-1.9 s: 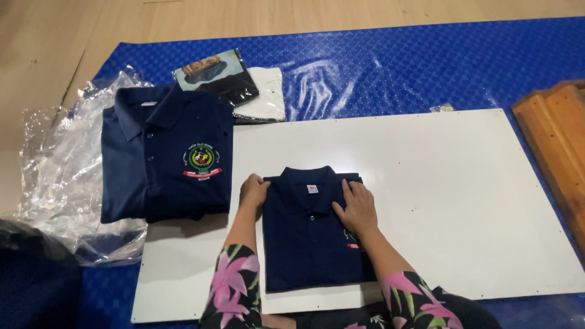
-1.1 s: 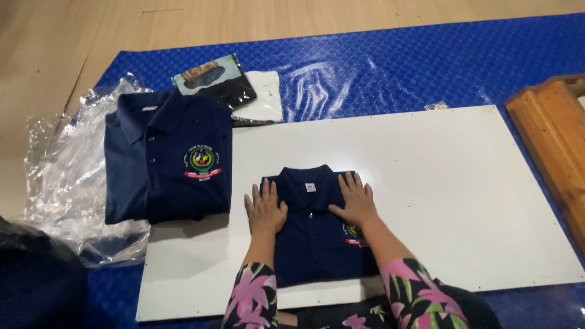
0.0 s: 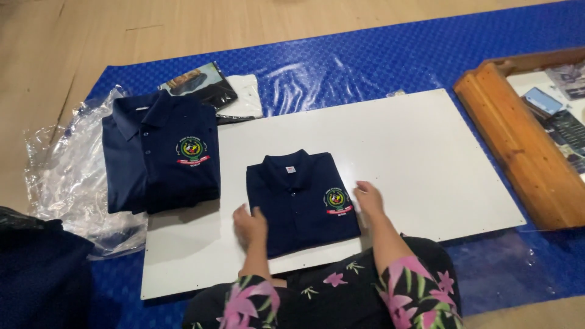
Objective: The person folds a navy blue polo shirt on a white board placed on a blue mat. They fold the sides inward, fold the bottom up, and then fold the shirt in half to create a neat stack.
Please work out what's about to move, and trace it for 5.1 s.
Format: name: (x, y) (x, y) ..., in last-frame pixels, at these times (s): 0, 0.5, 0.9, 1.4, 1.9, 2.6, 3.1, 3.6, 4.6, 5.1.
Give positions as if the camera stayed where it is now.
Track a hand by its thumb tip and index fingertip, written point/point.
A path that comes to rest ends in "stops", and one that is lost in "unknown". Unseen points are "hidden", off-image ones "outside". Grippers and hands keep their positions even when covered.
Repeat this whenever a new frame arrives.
folded navy polo shirt: (300, 202) (302, 198) (301, 198) (302, 200) (303, 203) (217, 165) (152, 150) (157, 151) stops
unfolded navy polo shirt: (38, 281) (38, 281) (38, 281) (38, 281) (38, 281) (38, 281) (38, 281) (38, 281) outside (50, 294)
left hand: (258, 210)/(245, 205) (267, 225)/(260, 228) (263, 227)/(254, 227) (255, 205)/(253, 211) (258, 204)/(256, 211) (161, 154)/(157, 159) (157, 173)/(136, 162) (190, 184)/(164, 160) (42, 306)/(34, 286) (175, 279)/(177, 275)
right hand: (353, 190)/(356, 182) (346, 198)/(351, 199) (343, 209)/(349, 206) (337, 187)/(344, 192) (330, 195)/(334, 190) (264, 144)/(265, 132) (199, 161)/(208, 145) (208, 179)/(185, 167) (121, 288)/(103, 263) (185, 228)/(180, 233)

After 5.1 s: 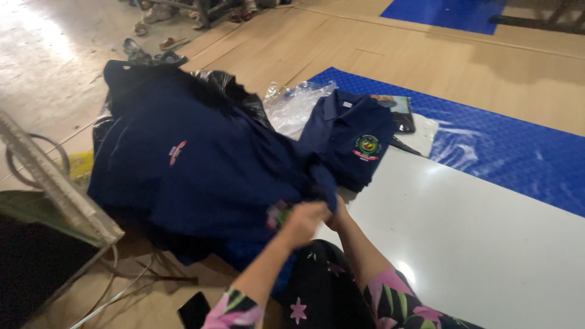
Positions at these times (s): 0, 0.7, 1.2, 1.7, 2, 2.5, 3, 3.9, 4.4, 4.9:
unfolded navy polo shirt: (233, 178) (324, 239) (372, 231) (476, 207) (450, 237) (453, 233) (452, 232) (448, 235) (452, 240) (453, 244)
left hand: (326, 217)/(330, 215) (413, 288)/(426, 294) (381, 253)/(389, 234) (430, 167)/(438, 164) (381, 256)/(381, 239) (409, 276)/(402, 262) (385, 246)/(380, 243) (376, 226)/(364, 215) (453, 299)/(451, 268) (440, 289)/(433, 280)
right hand: (328, 197)/(321, 198) (382, 195)/(384, 197) (447, 200)/(443, 200) (577, 229)/(584, 223) (490, 302)/(501, 291) (436, 295)/(442, 286) (447, 282)/(443, 284) (502, 281)/(504, 277) (494, 278)/(495, 274) (479, 276)/(485, 267)

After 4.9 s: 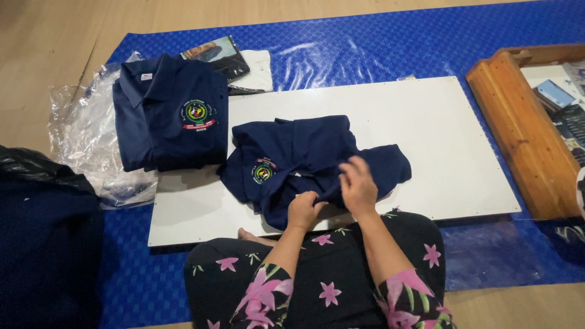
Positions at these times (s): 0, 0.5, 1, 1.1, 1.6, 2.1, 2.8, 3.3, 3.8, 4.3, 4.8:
left hand: (325, 203)/(318, 198) (298, 214)/(294, 198) (303, 207)/(293, 197) (302, 207)/(292, 198) (292, 207)/(289, 210) (287, 202)/(276, 186) (289, 202)/(287, 198) (292, 193)/(287, 193) stops
right hand: (342, 176)/(342, 167) (336, 187)/(333, 185) (348, 177)/(345, 176) (349, 176)/(346, 175) (323, 210)/(329, 208) (315, 199)/(320, 192) (296, 220)/(300, 219) (297, 202)/(299, 200) (295, 201)/(301, 199) (296, 196)/(298, 200) (296, 195)/(297, 199)

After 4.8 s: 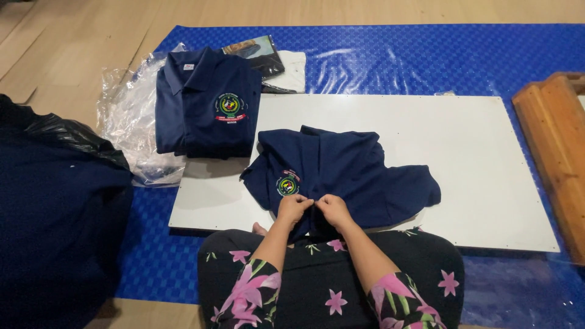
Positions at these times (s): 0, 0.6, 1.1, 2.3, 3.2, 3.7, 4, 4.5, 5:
left hand: (313, 202)/(308, 202) (311, 203)/(307, 198) (314, 199)/(314, 196) (313, 197)/(311, 198) (315, 196)/(316, 197) (308, 195)/(307, 192) (300, 193)/(300, 193) (304, 202)/(296, 199) (308, 205)/(301, 202)
right hand: (317, 200)/(318, 205) (314, 203)/(316, 207) (314, 200)/(316, 202) (313, 195)/(316, 202) (320, 190)/(321, 197) (316, 192)/(313, 194) (326, 209)/(320, 205) (314, 206)/(313, 199) (314, 207)/(318, 207)

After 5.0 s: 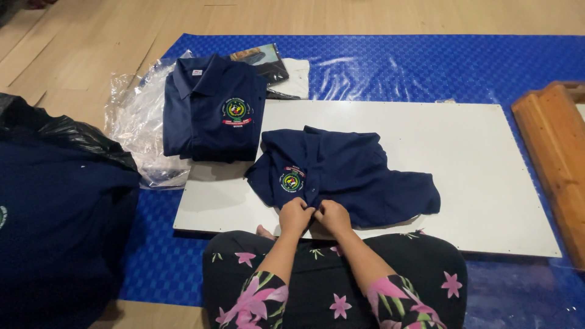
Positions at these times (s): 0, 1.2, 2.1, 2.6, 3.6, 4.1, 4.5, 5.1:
left hand: (311, 209)/(305, 206) (310, 212)/(307, 208) (317, 223)/(310, 222) (315, 216)/(312, 214) (315, 218)/(315, 213) (316, 224)/(315, 217) (316, 220)/(314, 213) (314, 213)/(315, 209)
right hand: (317, 212)/(321, 212) (319, 223)/(321, 221) (318, 223)/(319, 225) (315, 219)/(316, 222) (316, 217)/(319, 218) (315, 220)/(320, 222) (316, 216)/(318, 218) (318, 211)/(315, 207)

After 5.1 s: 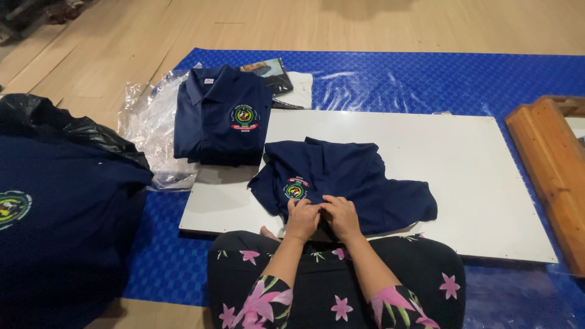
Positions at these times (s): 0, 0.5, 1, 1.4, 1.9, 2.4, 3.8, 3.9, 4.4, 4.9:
unfolded navy polo shirt: (335, 186) (335, 186) (335, 186) (336, 185) (336, 184) (338, 183) (321, 185) (322, 183) stops
left hand: (318, 213)/(319, 209) (312, 211)/(316, 209) (309, 210)/(314, 205) (314, 211)/(318, 209) (281, 198)/(267, 200) (285, 188)/(275, 193) (273, 186)/(259, 179) (283, 190)/(273, 182) (296, 187)/(277, 180) (244, 189)/(247, 186)
right hand: (322, 210)/(320, 206) (317, 211)/(319, 209) (315, 210)/(320, 214) (321, 209)/(322, 216) (329, 220)/(330, 209) (378, 200)/(398, 204) (392, 188)/(396, 185) (384, 184)/(389, 177) (367, 181)/(375, 175) (416, 176)/(409, 175)

